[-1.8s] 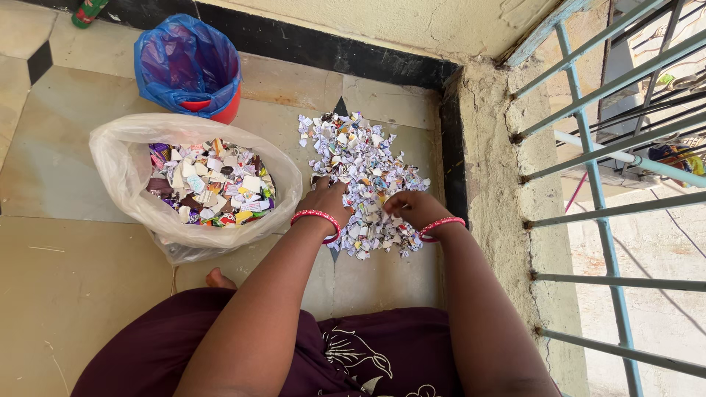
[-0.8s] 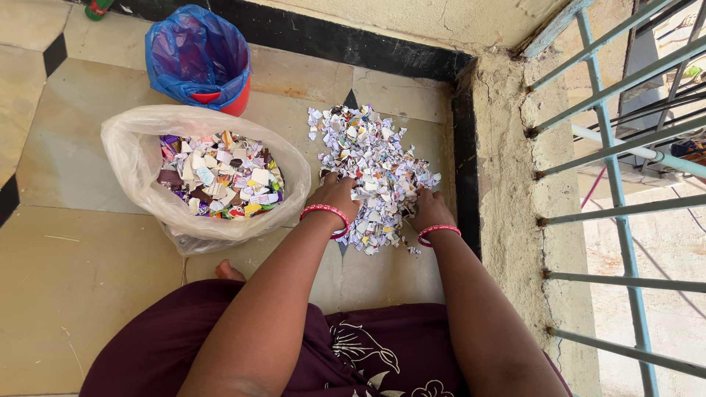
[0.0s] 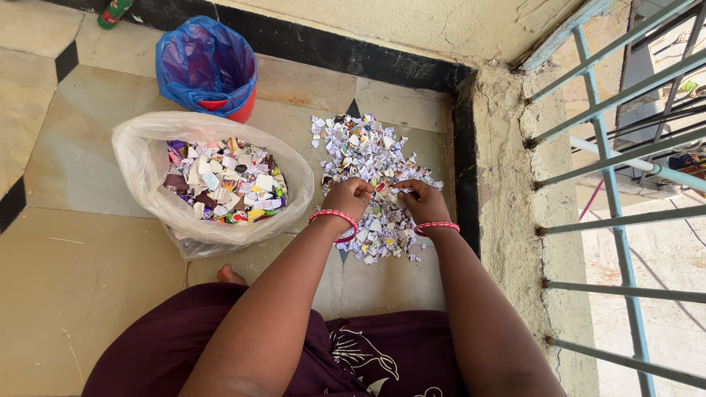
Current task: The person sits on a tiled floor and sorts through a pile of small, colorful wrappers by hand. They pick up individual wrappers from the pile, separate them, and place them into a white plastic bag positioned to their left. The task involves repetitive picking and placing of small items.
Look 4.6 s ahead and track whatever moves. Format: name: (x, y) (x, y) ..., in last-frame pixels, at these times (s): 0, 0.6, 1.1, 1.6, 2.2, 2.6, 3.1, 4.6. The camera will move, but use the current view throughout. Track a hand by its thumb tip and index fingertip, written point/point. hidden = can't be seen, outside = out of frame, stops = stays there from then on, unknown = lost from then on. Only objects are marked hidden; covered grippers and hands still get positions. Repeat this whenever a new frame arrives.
green and white wrapper scrap: (386, 190) (386, 186) (380, 188) (325, 192) hidden hidden hidden hidden
right hand: (402, 196)/(397, 189) (390, 189)/(386, 185) (394, 186)/(390, 178) (344, 208)/(337, 171) (401, 206)/(398, 189) (392, 208)/(388, 200) (383, 202)/(385, 197) (388, 194)/(388, 190)

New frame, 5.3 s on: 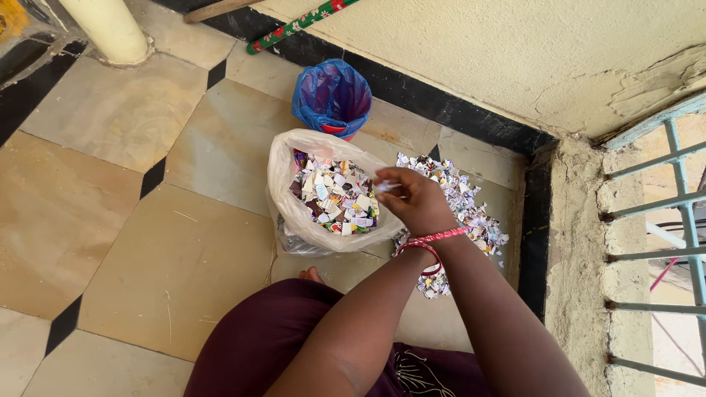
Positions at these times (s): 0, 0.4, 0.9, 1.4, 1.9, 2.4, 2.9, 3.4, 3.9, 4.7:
white plastic bag: (333, 192) (333, 192) (333, 192) (333, 192) (333, 192) (333, 192) (333, 192) (333, 192) (375, 205) (342, 187)
pile of wrapper scraps: (458, 212) (458, 212) (452, 218) (452, 223) (456, 222) (464, 236) stops
white wrapper scrap: hidden hidden hidden hidden hidden (459, 228) (470, 231) (395, 176) hidden hidden
left hand: (457, 229)/(457, 217) (459, 234)/(454, 227) (423, 230)/(416, 210) (426, 218)/(420, 203) (426, 243)/(435, 235) (444, 231)/(454, 223) (476, 238)/(470, 232) (390, 178)/(396, 168) (336, 211)/(334, 161) (294, 203)/(282, 125)
right hand: (386, 198)/(381, 182) (464, 221)/(457, 211) (447, 266)/(451, 236) (481, 244)/(473, 235) (475, 246)/(468, 240) (465, 240)/(466, 228) (474, 231)/(469, 230) (530, 225)/(522, 219) (454, 276)/(447, 259) (391, 214)/(397, 191)

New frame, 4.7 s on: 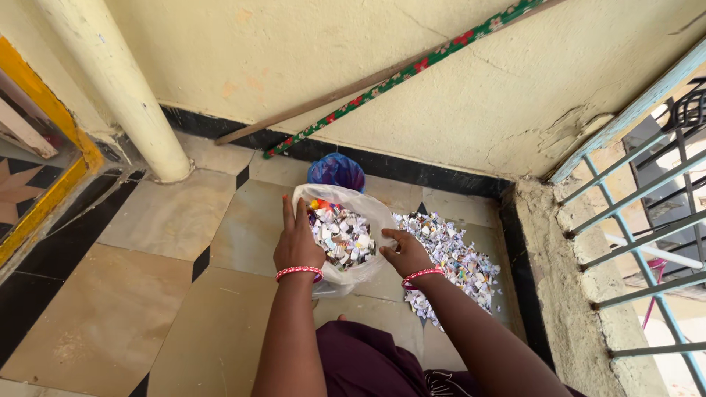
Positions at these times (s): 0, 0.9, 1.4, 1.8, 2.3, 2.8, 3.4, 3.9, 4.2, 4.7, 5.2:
pile of wrapper scraps: (455, 262) (455, 262) (455, 262) (442, 256) (439, 258) (441, 259) (439, 257) (440, 249) stops
yellow-orange wrapper scrap: hidden hidden hidden hidden hidden hidden hidden (445, 267) (443, 266) (439, 263) (430, 263)
left hand: (312, 249)/(298, 198) (341, 244)/(337, 224) (443, 282)/(429, 244) (434, 280)/(424, 260) (430, 274)/(421, 260) (429, 269)/(422, 257) (426, 261)/(422, 250) (443, 273)/(442, 264) (441, 272)/(440, 269) (440, 264)/(436, 264) (426, 251)/(429, 256)
right hand: (381, 249)/(383, 232) (376, 211)/(365, 200) (461, 265)/(457, 253) (473, 288)/(481, 265) (452, 279)/(461, 253) (462, 263)/(456, 246) (449, 289)/(456, 272) (454, 268)/(452, 261) (451, 266)/(449, 261) (445, 264)/(445, 259) (439, 264)/(443, 264)

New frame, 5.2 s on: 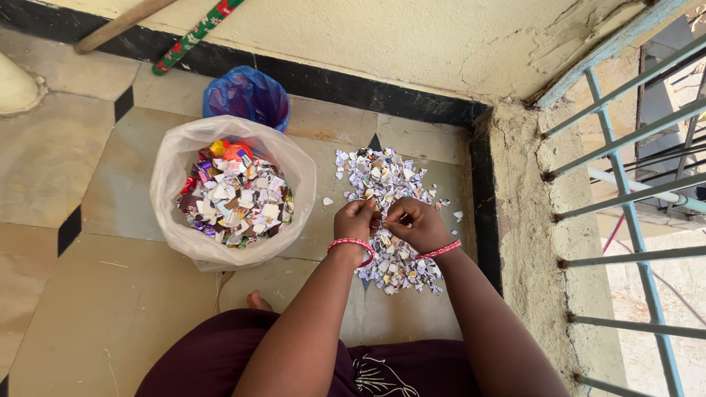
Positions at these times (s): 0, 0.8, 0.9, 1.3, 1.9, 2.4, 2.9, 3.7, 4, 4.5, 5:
pile of wrapper scraps: (390, 198) (390, 198) (390, 198) (395, 212) (392, 214) (389, 208) (390, 205) (394, 209) (390, 211) (392, 207) (395, 202)
yellow-orange wrapper scrap: (378, 218) (246, 211) stops
left hand: (374, 203)/(378, 208) (374, 197)/(377, 196) (371, 198)/(367, 195) (365, 224)/(339, 206) (371, 233)/(359, 212) (371, 248)/(355, 220) (366, 241)/(361, 215) (368, 229)/(366, 214) (366, 227)/(366, 213) (375, 232)/(367, 210) (369, 221)/(371, 211)
right hand: (386, 224)/(390, 223) (346, 179)/(340, 157) (378, 200)/(372, 183) (426, 286)/(454, 240) (427, 254)/(438, 232) (403, 256)/(413, 232) (403, 248)/(396, 224) (419, 259)/(434, 236) (427, 227)/(427, 217) (411, 237)/(413, 223) (393, 242)/(383, 234)

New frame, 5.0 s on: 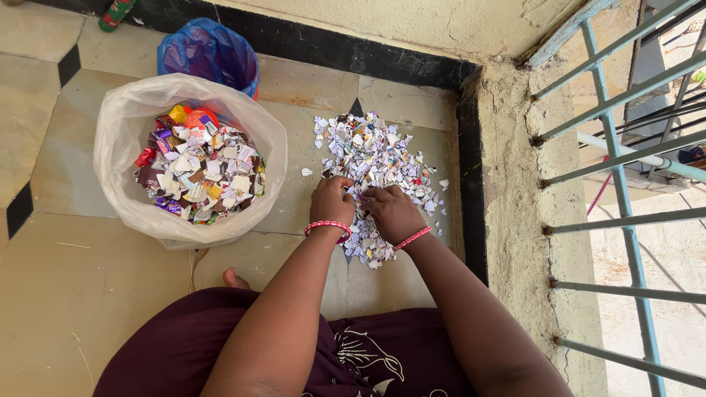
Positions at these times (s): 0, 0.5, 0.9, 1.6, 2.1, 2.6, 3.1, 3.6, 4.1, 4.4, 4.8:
purple and white wrapper scrap: hidden (356, 196) (376, 190) (373, 191) hidden hidden hidden hidden hidden hidden hidden
left hand: (347, 196)/(349, 185) (346, 194)/(350, 185) (373, 199)/(370, 174) (367, 186)/(365, 185) (364, 176)/(361, 175) (362, 183)/(357, 176) (350, 186)/(347, 177) (355, 188)/(352, 179) (357, 188)/(355, 179) (358, 190)/(357, 181) (371, 200)/(368, 189)
right hand: (373, 216)/(363, 209) (374, 214)/(360, 202) (385, 193)/(382, 188) (375, 197)/(371, 186) (299, 144)/(288, 114) (394, 222)/(394, 200) (388, 225)/(377, 207) (405, 188)/(403, 183) (364, 235)/(363, 211) (382, 206)/(386, 194) (385, 196)/(382, 184)

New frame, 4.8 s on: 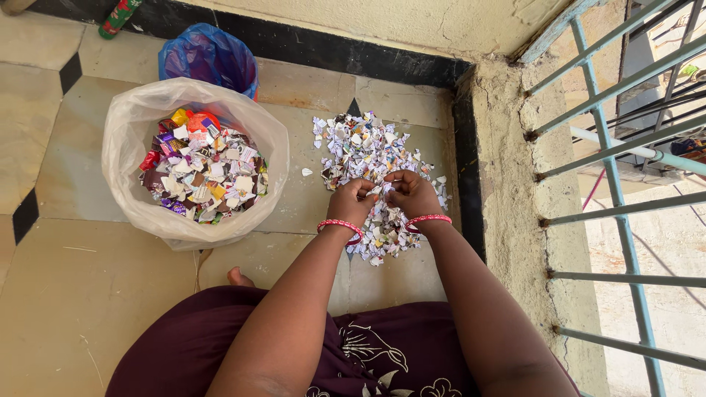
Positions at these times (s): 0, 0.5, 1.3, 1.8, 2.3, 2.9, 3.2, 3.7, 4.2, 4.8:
pile of wrapper scraps: (377, 171) (377, 171) (377, 171) (377, 171) (377, 171) (377, 171) (377, 171) (399, 183) (406, 195) (395, 182)
left hand: (375, 198)/(372, 187) (367, 194)/(371, 188) (375, 201)/(373, 190) (374, 188)/(374, 190) (382, 193)/(376, 187) (368, 183)/(361, 183) (373, 192)/(372, 189) (361, 213)/(343, 187) (368, 208)/(365, 189) (348, 197)/(318, 170)
right hand: (390, 194)/(386, 182) (390, 190)/(386, 185) (384, 196)/(383, 187) (387, 193)/(383, 185) (390, 192)/(385, 186) (297, 163)/(280, 125) (399, 215)/(395, 194) (407, 242)/(421, 200) (410, 207)/(407, 199) (439, 199)/(434, 190)

